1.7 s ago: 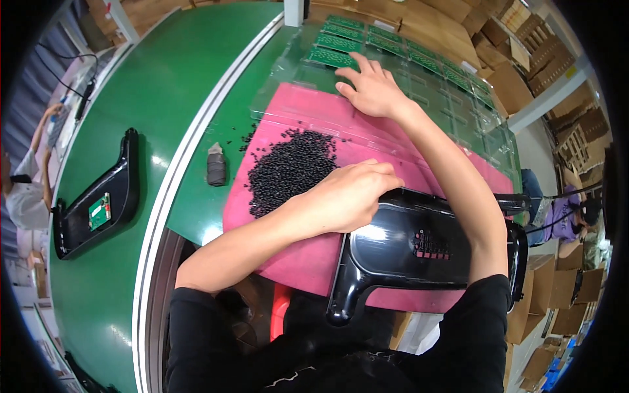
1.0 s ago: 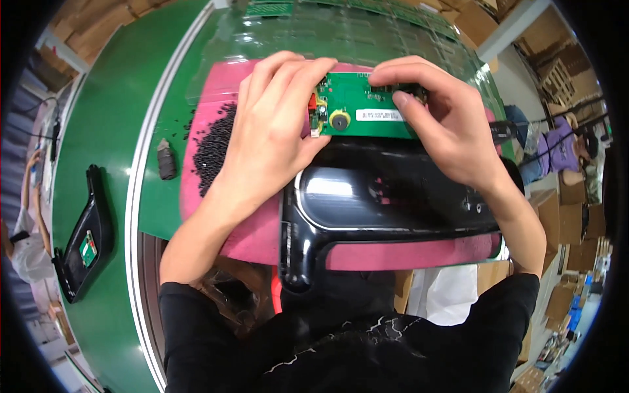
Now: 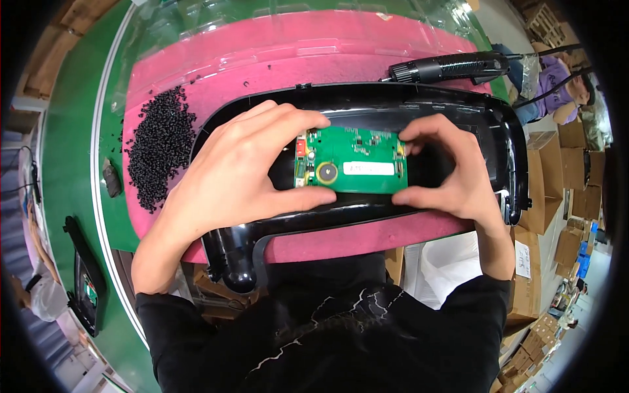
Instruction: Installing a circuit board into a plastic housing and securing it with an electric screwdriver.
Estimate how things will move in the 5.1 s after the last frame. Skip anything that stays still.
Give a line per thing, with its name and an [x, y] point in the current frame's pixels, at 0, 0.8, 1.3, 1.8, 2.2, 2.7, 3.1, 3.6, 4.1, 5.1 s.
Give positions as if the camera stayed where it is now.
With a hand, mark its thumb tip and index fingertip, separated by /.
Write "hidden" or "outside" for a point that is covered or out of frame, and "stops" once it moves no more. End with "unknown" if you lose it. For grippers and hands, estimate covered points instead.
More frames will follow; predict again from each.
green circuit board: [352, 160] [348, 149] [366, 140] stops
black electric screwdriver: [450, 69] [450, 69] [450, 69] [461, 36] [494, 26] [509, 114] [482, 110] [486, 119] [497, 71] [535, 124]
pinch of small black screws: hidden hidden hidden hidden [213, 64] [334, 111] [345, 125] [346, 123] hidden hidden
left hand: [313, 194]/[320, 122] [301, 185]/[317, 121] [314, 154]/[309, 86] [183, 106]/[182, 91] [198, 70]/[200, 54] [328, 115]/[338, 107] [334, 136]/[341, 126] [339, 130]/[343, 132] [298, 108]/[325, 104] [312, 106]/[349, 93]
right hand: [396, 195]/[406, 138] [397, 174]/[396, 123] [449, 138]/[451, 75] [501, 1]/[503, 2] unknown

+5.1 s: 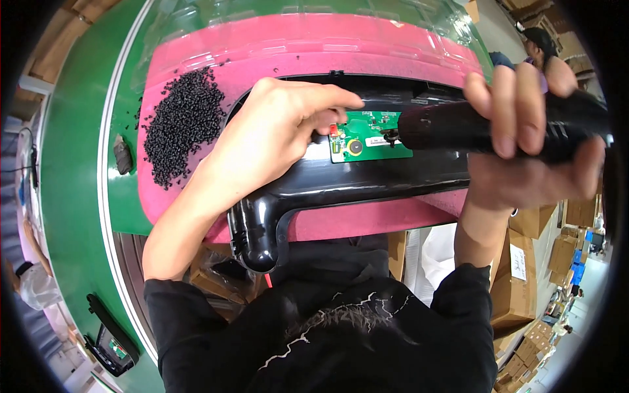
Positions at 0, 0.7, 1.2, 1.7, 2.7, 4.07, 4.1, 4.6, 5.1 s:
black electric screwdriver: [501, 126] [473, 126] [468, 117] [467, 114] [439, 44] [486, 132] [484, 129] [478, 112] [495, 146]
left hand: [324, 112]/[354, 100] [345, 121]/[360, 104] [338, 121]/[358, 106] [340, 122]/[347, 104] [308, 107]/[321, 97] [325, 132]/[328, 105] [323, 132]/[325, 109] [308, 124]/[306, 114] [346, 143]/[327, 130]
right hand: [600, 178]/[563, 83] [601, 233]/[570, 93] [597, 225]/[562, 89] [598, 205]/[556, 83] [456, 37]/[377, 18] [569, 223]/[501, 94] [565, 219]/[489, 91] [507, 177]/[384, 62] unknown

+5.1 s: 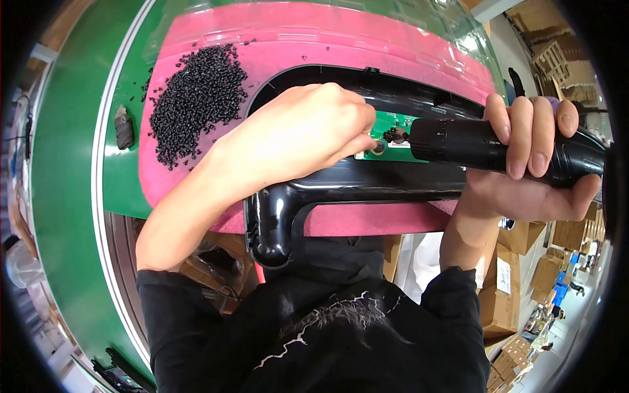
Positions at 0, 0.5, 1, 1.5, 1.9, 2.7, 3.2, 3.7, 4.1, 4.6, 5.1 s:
green circuit board: [391, 138] [391, 138] [391, 138] [391, 138] [391, 138] [391, 138] [391, 138] [391, 138] [399, 137] [35, 138] hidden
black plastic housing: [383, 145] [383, 145] [383, 145] [383, 145] [383, 145] [383, 145] [395, 141] [389, 142] [411, 137] [30, 136] hidden
black electric screwdriver: [501, 147] [517, 163] [526, 137] [536, 143] [534, 143] [494, 79] [483, 66] stops
white foam sheet: [428, 260] [428, 260] [428, 260] [428, 260] [428, 260] [428, 260] [428, 260] [428, 260] [428, 260] [422, 254] [390, 271]
left hand: [365, 142]/[348, 128] [394, 179]/[413, 114] [347, 160]/[369, 116] [357, 163]/[372, 119] [352, 162]/[370, 118] [339, 80]/[347, 55] [329, 83]/[319, 71] [309, 92]/[307, 82] [319, 100]/[311, 88] [61, 205]/[58, 194] [34, 129]/[35, 110]
right hand: [595, 207]/[569, 132] [598, 216]/[581, 146] [566, 164]/[524, 113] [570, 160]/[527, 114] [565, 160]/[521, 110] [540, 88]/[519, 73] unknown

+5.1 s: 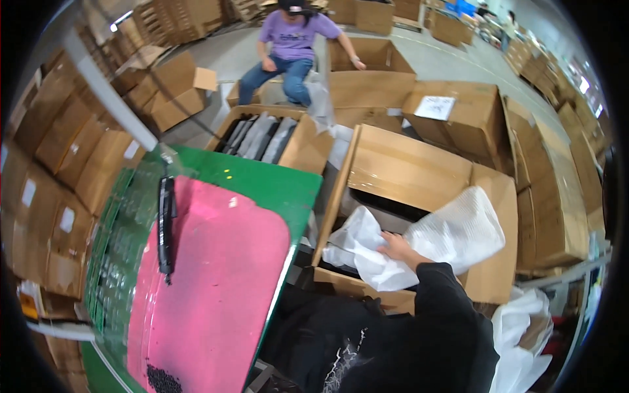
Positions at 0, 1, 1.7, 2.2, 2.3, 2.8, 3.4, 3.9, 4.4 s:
white foam sheet: [423, 241] [481, 216] [517, 257] [483, 372] [480, 370] [503, 357] hidden hidden hidden
black plastic housing: hidden hidden [384, 262] [384, 262] [384, 262] [384, 262] [381, 256] [426, 162] [236, 294]
left hand: outside [349, 266]/[344, 241] [353, 285]/[355, 270] [341, 283]/[340, 280] [339, 283]/[338, 281] [352, 285]/[351, 282] [349, 305]/[351, 300] [332, 343]/[339, 335] [190, 346]/[148, 328]
right hand: [378, 249]/[383, 234] [484, 253]/[478, 244] [514, 276]/[516, 271] [464, 358]/[471, 358] [461, 332]/[467, 334] [481, 355]/[479, 356] [382, 280]/[375, 260] [453, 157]/[452, 146] [220, 253]/[223, 241]

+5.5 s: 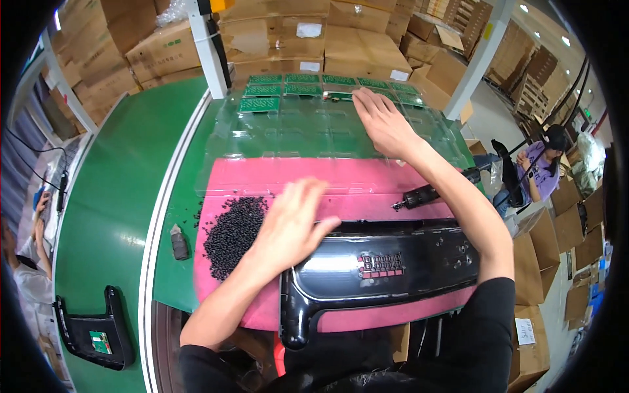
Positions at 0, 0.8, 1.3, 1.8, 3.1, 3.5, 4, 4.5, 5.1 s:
black electric screwdriver: [432, 193] [432, 193] [432, 193] [432, 193] [440, 183] [437, 165] [448, 231] [449, 265] [472, 239]
green circuit board: [339, 95] [388, 253] [383, 280] [383, 257] [377, 258] stops
left hand: [332, 219]/[325, 185] [353, 268]/[365, 220] [346, 298]/[359, 257] [346, 281]/[353, 241] [260, 227]/[265, 207] [255, 217]/[259, 208] [350, 257]/[356, 247] [351, 266]/[349, 253] [347, 262]/[354, 246]
right hand: [376, 123]/[359, 97] [417, 248]/[419, 235] [407, 317]/[410, 266] [403, 277]/[409, 240] [472, 181]/[477, 158] [452, 142]/[460, 126] [526, 205]/[472, 186] [535, 300]/[513, 243] [539, 285]/[492, 222]

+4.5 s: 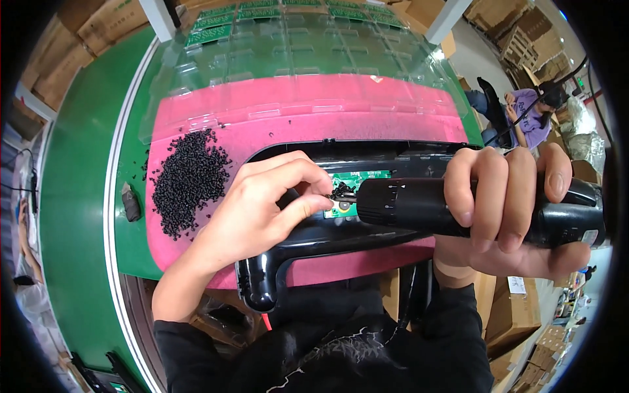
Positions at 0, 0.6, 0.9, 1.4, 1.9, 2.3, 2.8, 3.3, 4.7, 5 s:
black electric screwdriver: [477, 208] [502, 171] [491, 138] [478, 136] [474, 136] [466, 173] [456, 172] [444, 136] [454, 187] [445, 168]
left hand: [324, 205]/[319, 188] [319, 199]/[325, 179] [311, 203]/[329, 189] [293, 209]/[329, 190] [292, 205]/[326, 189] [330, 211]/[341, 188] [327, 205]/[332, 181] [307, 175]/[305, 176] [326, 199]/[321, 194] [318, 186]/[316, 179]
right hand: [579, 275]/[562, 183] [587, 256]/[533, 145] [512, 122]/[454, 107] [508, 130]/[448, 112] [495, 116]/[440, 107] [582, 183]/[516, 121] [570, 197]/[493, 117] [490, 123]/[403, 105] [560, 216]/[488, 148] [536, 200]/[431, 143]

